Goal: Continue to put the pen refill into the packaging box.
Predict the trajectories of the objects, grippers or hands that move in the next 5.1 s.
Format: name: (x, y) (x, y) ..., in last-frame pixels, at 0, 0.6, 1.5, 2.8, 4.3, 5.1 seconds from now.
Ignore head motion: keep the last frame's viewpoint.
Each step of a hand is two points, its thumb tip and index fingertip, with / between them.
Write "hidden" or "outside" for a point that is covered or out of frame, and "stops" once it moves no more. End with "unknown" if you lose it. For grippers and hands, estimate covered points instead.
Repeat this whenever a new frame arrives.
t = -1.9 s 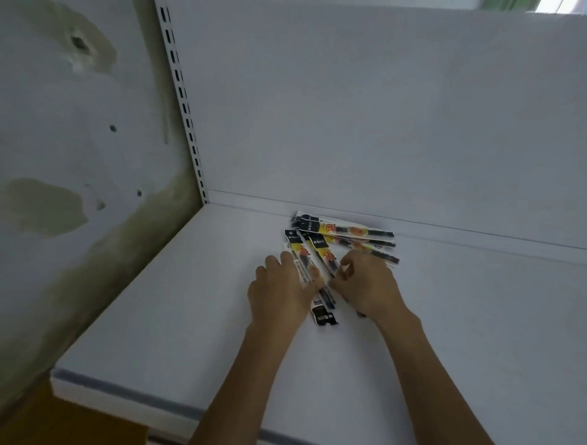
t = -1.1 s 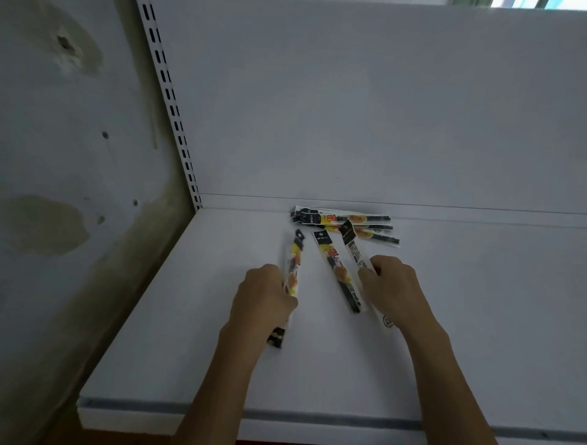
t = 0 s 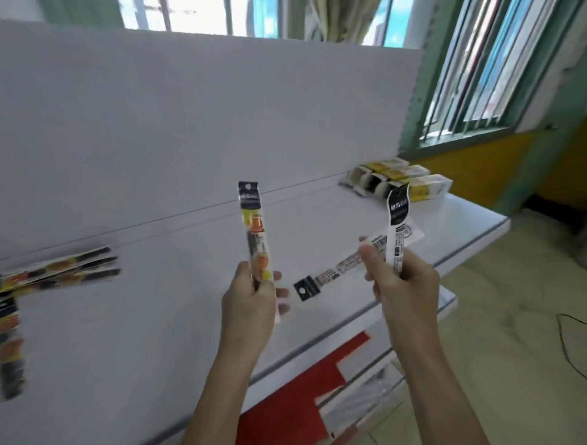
yellow and white refill box: (417, 189) (417, 189) (417, 189) (463, 167) (490, 162) (494, 161)
bunch of packaged pen refills: (259, 248) (410, 200) (392, 142) (429, 114) (518, 87) (461, 126)
packaged pen refill: (396, 239) (432, 248) (380, 155) (475, 150) hidden hidden
left hand: (270, 269)/(280, 267) (420, 213)/(430, 214) (394, 156)/(396, 167) (441, 144)/(448, 143) (524, 89)/(499, 96) (479, 134)/(457, 155)
right hand: (358, 243)/(360, 264) (439, 252)/(428, 207) (388, 161)/(381, 156) (478, 170)/(452, 164) (489, 164)/(451, 140) (487, 161)/(453, 144)

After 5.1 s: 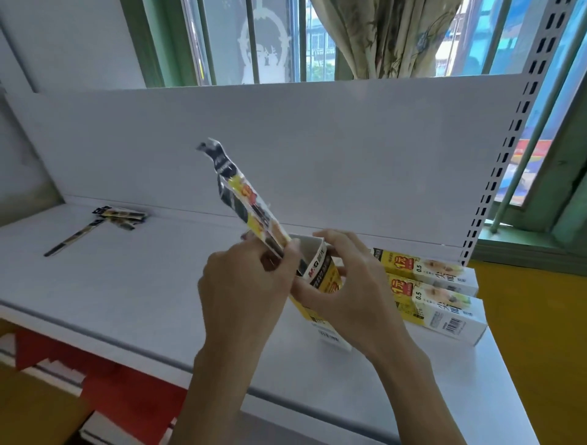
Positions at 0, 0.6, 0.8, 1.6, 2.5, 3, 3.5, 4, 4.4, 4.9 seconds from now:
yellow and white refill box: (318, 289) (334, 271) (388, 316) hidden hidden hidden hidden hidden hidden (410, 325)
packaged pen refill: (73, 238) (73, 238) (73, 238) (73, 238) (73, 238) (73, 238) (66, 238) (47, 227) (37, 219) (63, 232)
bunch of packaged pen refills: (119, 217) (119, 217) (119, 217) (119, 217) (119, 217) (119, 217) (114, 222) (72, 234) (72, 220) (85, 284)
left hand: (312, 231)/(292, 251) (278, 259)/(281, 253) (310, 291)/(317, 288) outside outside (34, 241)/(45, 234) (64, 237)/(65, 229) (41, 227)/(46, 227) (35, 217)/(36, 223) (62, 238)/(51, 245)
right hand: (284, 278)/(301, 234) (301, 288)/(311, 215) (341, 316)/(351, 263) outside outside (61, 224)/(74, 214) (105, 224)/(118, 216) (57, 227)/(64, 233) (52, 227)/(57, 224) (80, 272)/(81, 282)

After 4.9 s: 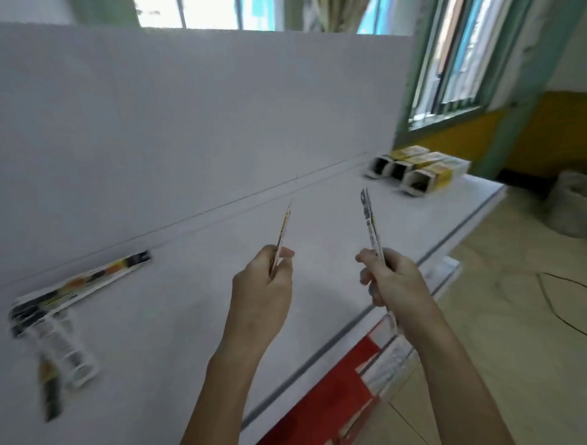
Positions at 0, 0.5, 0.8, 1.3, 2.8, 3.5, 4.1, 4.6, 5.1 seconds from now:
yellow and white refill box: (435, 175) (435, 175) (435, 175) (435, 175) (468, 136) (465, 137) (453, 153) (451, 154) (447, 156)
packaged pen refill: (282, 240) (494, 220) (508, 211) (447, 154) (520, 123) (517, 123) (520, 100) (553, 103) (530, 102)
bunch of packaged pen refills: (377, 250) (573, 234) (565, 218) (490, 156) hidden (499, 83) hidden hidden hidden
left hand: (283, 251)/(300, 256) (502, 230)/(504, 249) (507, 224)/(506, 236) (454, 169)/(448, 170) (511, 132)/(510, 117) (505, 131)/(505, 115) (521, 116)/(515, 112) (525, 95)/(530, 85) (528, 96)/(534, 80)
right hand: (359, 248)/(355, 263) (578, 243)/(568, 260) (569, 224)/(565, 240) (499, 156)/(494, 153) unknown

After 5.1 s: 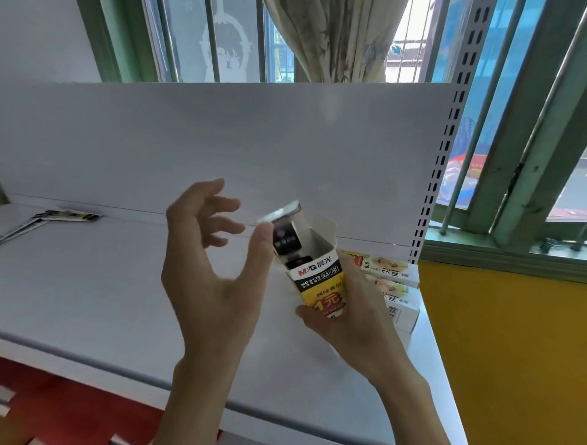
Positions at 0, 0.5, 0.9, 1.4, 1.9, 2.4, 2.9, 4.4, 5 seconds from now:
yellow and white refill box: (321, 284) (342, 287) (334, 307) hidden hidden hidden hidden (351, 311) (351, 311)
packaged pen refill: (286, 239) (288, 272) hidden hidden hidden hidden hidden hidden hidden
packaged pen refill: hidden hidden hidden (1, 240) (1, 240) (1, 240) (3, 233) (68, 271) (249, 314)
bunch of packaged pen refills: (20, 230) (20, 230) (20, 230) (20, 230) (20, 230) (20, 230) (120, 260) (340, 440) outside
left hand: (269, 220)/(242, 184) (291, 274)/(293, 262) (250, 318)/(254, 303) outside outside outside outside (19, 275)/(15, 297) (213, 338)/(217, 330)
right hand: (293, 309)/(311, 258) (333, 308)/(332, 260) (306, 299)/(315, 261) outside outside outside outside/(18, 239) (18, 342)/(22, 336) outside

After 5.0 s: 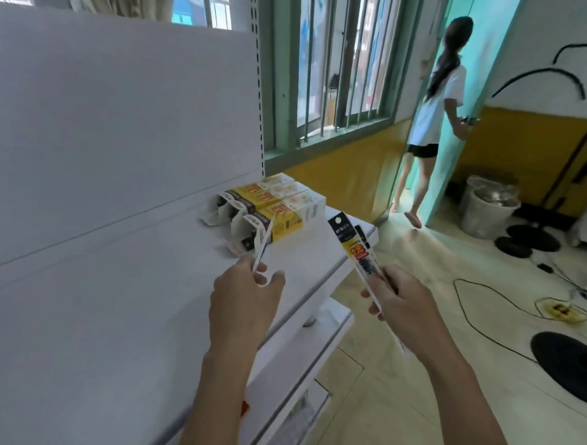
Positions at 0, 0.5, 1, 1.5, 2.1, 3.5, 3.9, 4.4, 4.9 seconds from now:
yellow and white refill box: (280, 219) (280, 219) (286, 169) (297, 162) (285, 192) (316, 174) (297, 195) (314, 200) hidden
packaged pen refill: (264, 244) (250, 193) (337, 171) (321, 170) (260, 157) hidden hidden hidden hidden
bunch of packaged pen refills: (367, 271) (324, 168) (344, 54) (293, 93) hidden hidden hidden hidden hidden
left hand: (278, 262)/(265, 265) (249, 206)/(244, 206) (313, 163)/(321, 148) (317, 162)/(323, 145) (300, 141)/(315, 121) (304, 150)/(291, 136) (274, 214)/(267, 221) (179, 335)/(161, 333) unknown
right hand: (370, 273)/(361, 284) (324, 160)/(322, 157) (350, 55)/(360, 64) (302, 107)/(319, 96) (288, 204)/(273, 169) (298, 184)/(287, 159) (288, 215)/(269, 184) (223, 251)/(204, 236) outside

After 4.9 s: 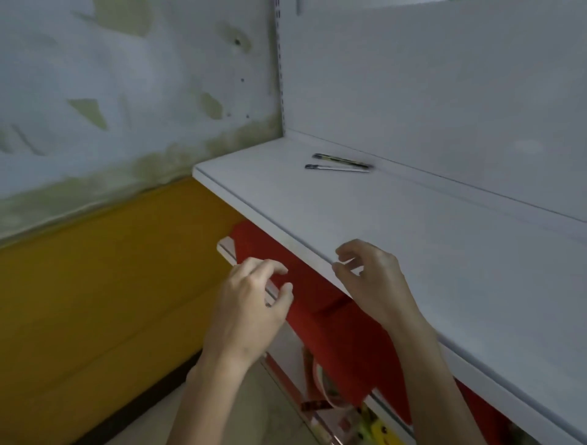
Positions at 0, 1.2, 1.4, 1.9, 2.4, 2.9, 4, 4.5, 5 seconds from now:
packaged pen refill: (337, 169) (327, 168) (313, 168) (281, 186) (279, 182) (298, 162) outside outside outside
bunch of packaged pen refills: (343, 161) (343, 161) (339, 161) (340, 188) (331, 185) (347, 174) outside outside outside
left hand: (289, 277)/(290, 263) (302, 165)/(313, 157) (292, 160)/(301, 150) (285, 158)/(284, 159) (278, 165)/(278, 162) (283, 142)/(287, 151) outside outside outside
right hand: (335, 262)/(333, 253) (336, 166)/(342, 157) (331, 156)/(342, 146) (329, 169)/(338, 168) (321, 178)/(316, 171) (333, 162)/(335, 173) outside outside outside

